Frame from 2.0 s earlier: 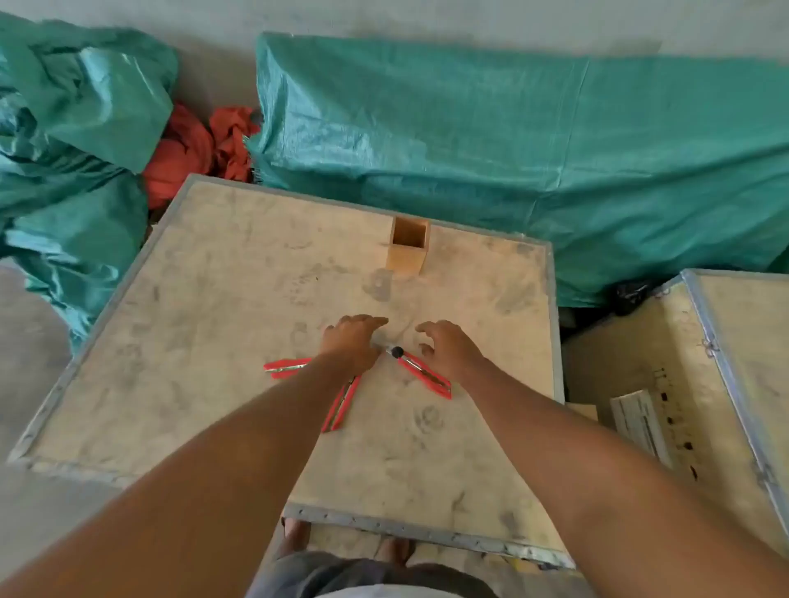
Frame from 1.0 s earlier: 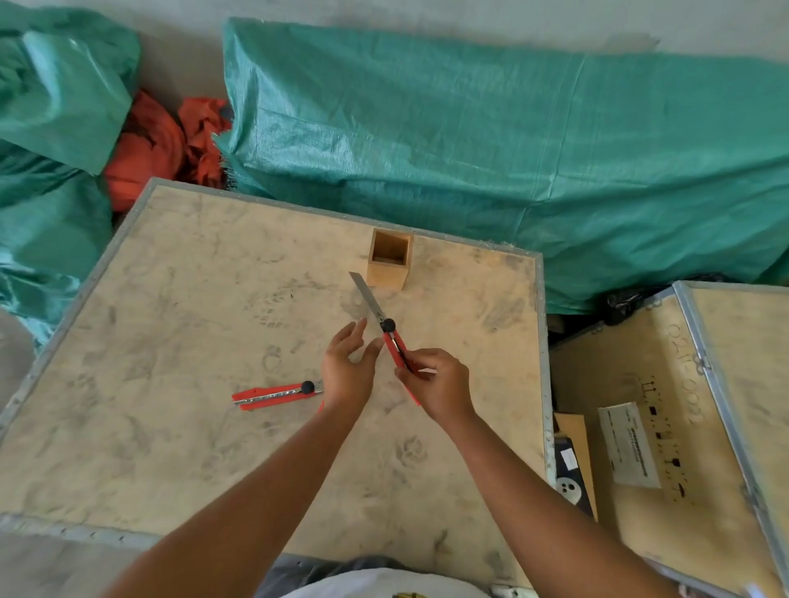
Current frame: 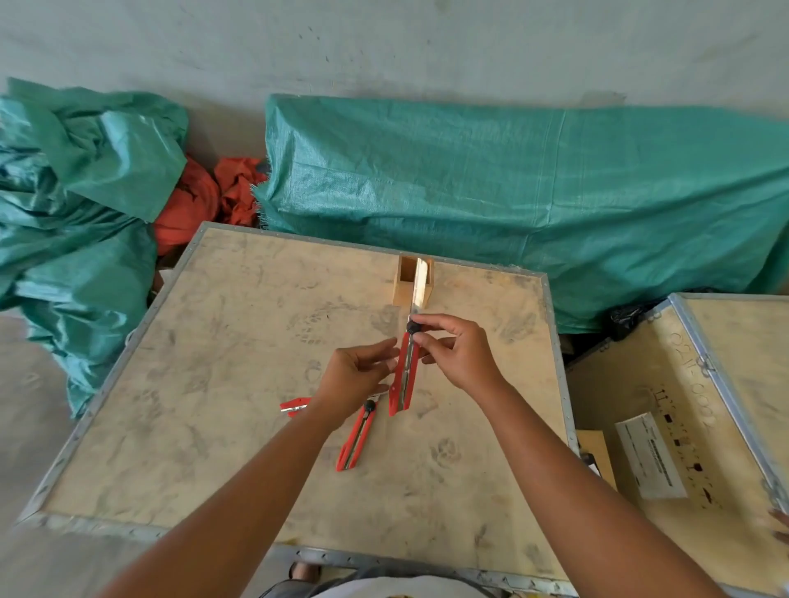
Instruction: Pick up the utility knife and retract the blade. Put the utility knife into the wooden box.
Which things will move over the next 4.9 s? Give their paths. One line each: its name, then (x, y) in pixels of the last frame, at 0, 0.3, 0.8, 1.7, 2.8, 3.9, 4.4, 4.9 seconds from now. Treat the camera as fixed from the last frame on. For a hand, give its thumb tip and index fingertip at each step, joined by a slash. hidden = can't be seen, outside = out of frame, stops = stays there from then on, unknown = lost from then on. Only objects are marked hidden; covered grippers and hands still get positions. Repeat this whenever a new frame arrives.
red utility knife: (406, 363) (408, 358) (404, 336) (413, 327) (433, 238) (424, 265) stops
left hand: (394, 366)/(397, 344) (392, 384)/(401, 358) (389, 365)/(397, 342) (401, 355)/(405, 335) (410, 254)/(407, 233) (412, 285)/(403, 249) (360, 346)/(357, 320) (346, 450)/(349, 439)
right hand: (418, 337)/(414, 317) (422, 329)/(419, 308) (409, 359)/(403, 342) (408, 364)/(413, 340) (438, 239)/(437, 218) (434, 271)/(433, 256) (389, 343)/(392, 329) (368, 418)/(369, 401)

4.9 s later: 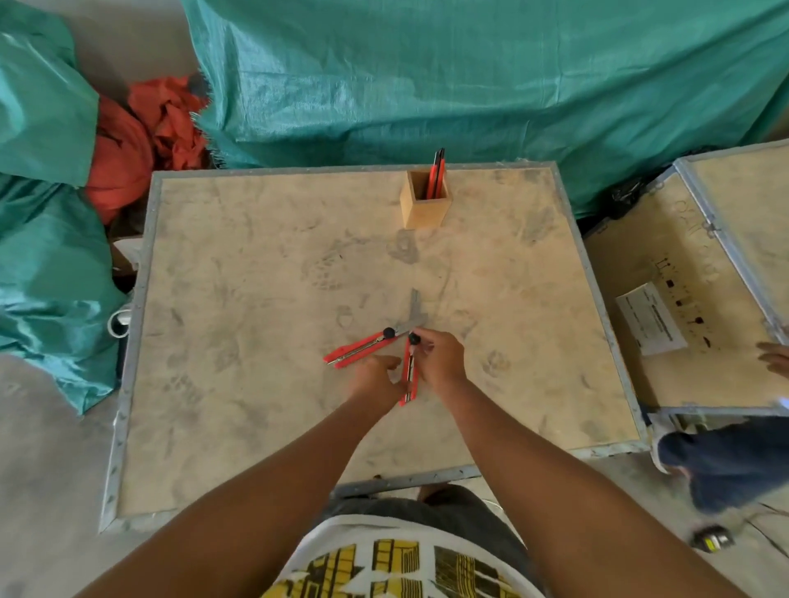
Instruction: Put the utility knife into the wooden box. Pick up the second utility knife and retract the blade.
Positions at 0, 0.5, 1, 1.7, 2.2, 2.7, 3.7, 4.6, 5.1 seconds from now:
red utility knife: (411, 369) (414, 366) (435, 381) (464, 284) (445, 194) (454, 156) (474, 162) (463, 129) (434, 154)
left hand: (408, 387)/(405, 376) (405, 396)/(416, 376) (431, 406)/(437, 367) (466, 313)/(461, 268) (444, 229)/(437, 178) (451, 197)/(442, 141) (463, 201)/(462, 147) (454, 164)/(457, 123) (431, 193)/(403, 155)
right hand: (417, 352)/(413, 335) (415, 347)/(414, 338) (438, 354)/(436, 345) (470, 249)/(462, 235) (455, 205)/(446, 185) (465, 195)/(451, 167) (476, 204)/(473, 181) (471, 134)/(464, 106) (442, 160)/(433, 144)

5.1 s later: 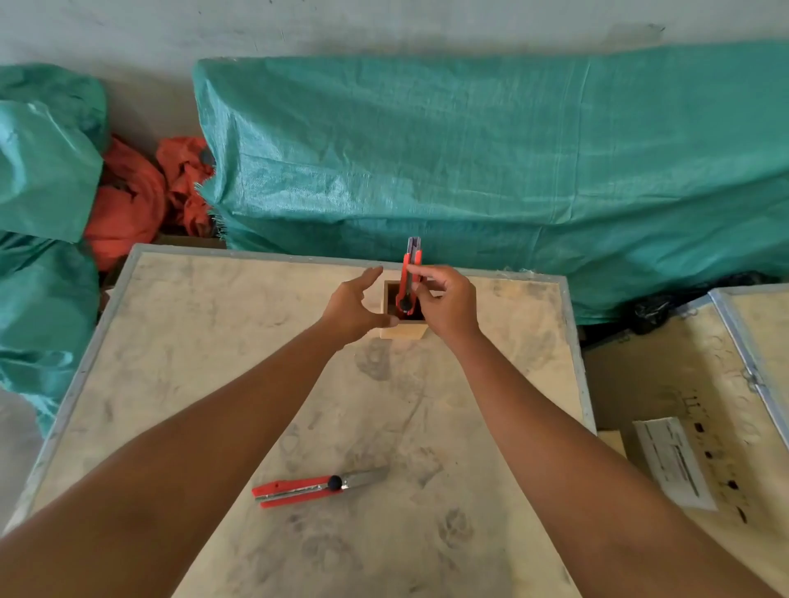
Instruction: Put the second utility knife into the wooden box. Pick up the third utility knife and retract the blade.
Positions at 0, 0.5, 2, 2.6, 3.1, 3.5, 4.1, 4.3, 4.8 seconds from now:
red utility knife: (409, 277) (403, 297) (405, 296) (405, 296) (405, 296) (405, 296) (405, 296) (405, 296) hidden
red utility knife: (300, 490) (300, 490) (309, 500) (345, 481) (354, 421) (351, 411) (361, 409) (369, 403) (400, 323)
left hand: (400, 321)/(378, 269) (396, 328)/(385, 279) (282, 522)/(309, 500) (327, 513)/(341, 466) (345, 456)/(350, 410) (342, 445)/(346, 399) (353, 441)/(359, 395) (356, 437)/(359, 392) (380, 355)/(388, 316)
right hand: (418, 285)/(409, 266) (419, 295)/(411, 277) (333, 496)/(341, 481) (360, 436)/(356, 417) (368, 452)/(359, 427) (358, 450)/(355, 426) (363, 449)/(363, 417) (360, 449)/(370, 424) (411, 338)/(402, 310)

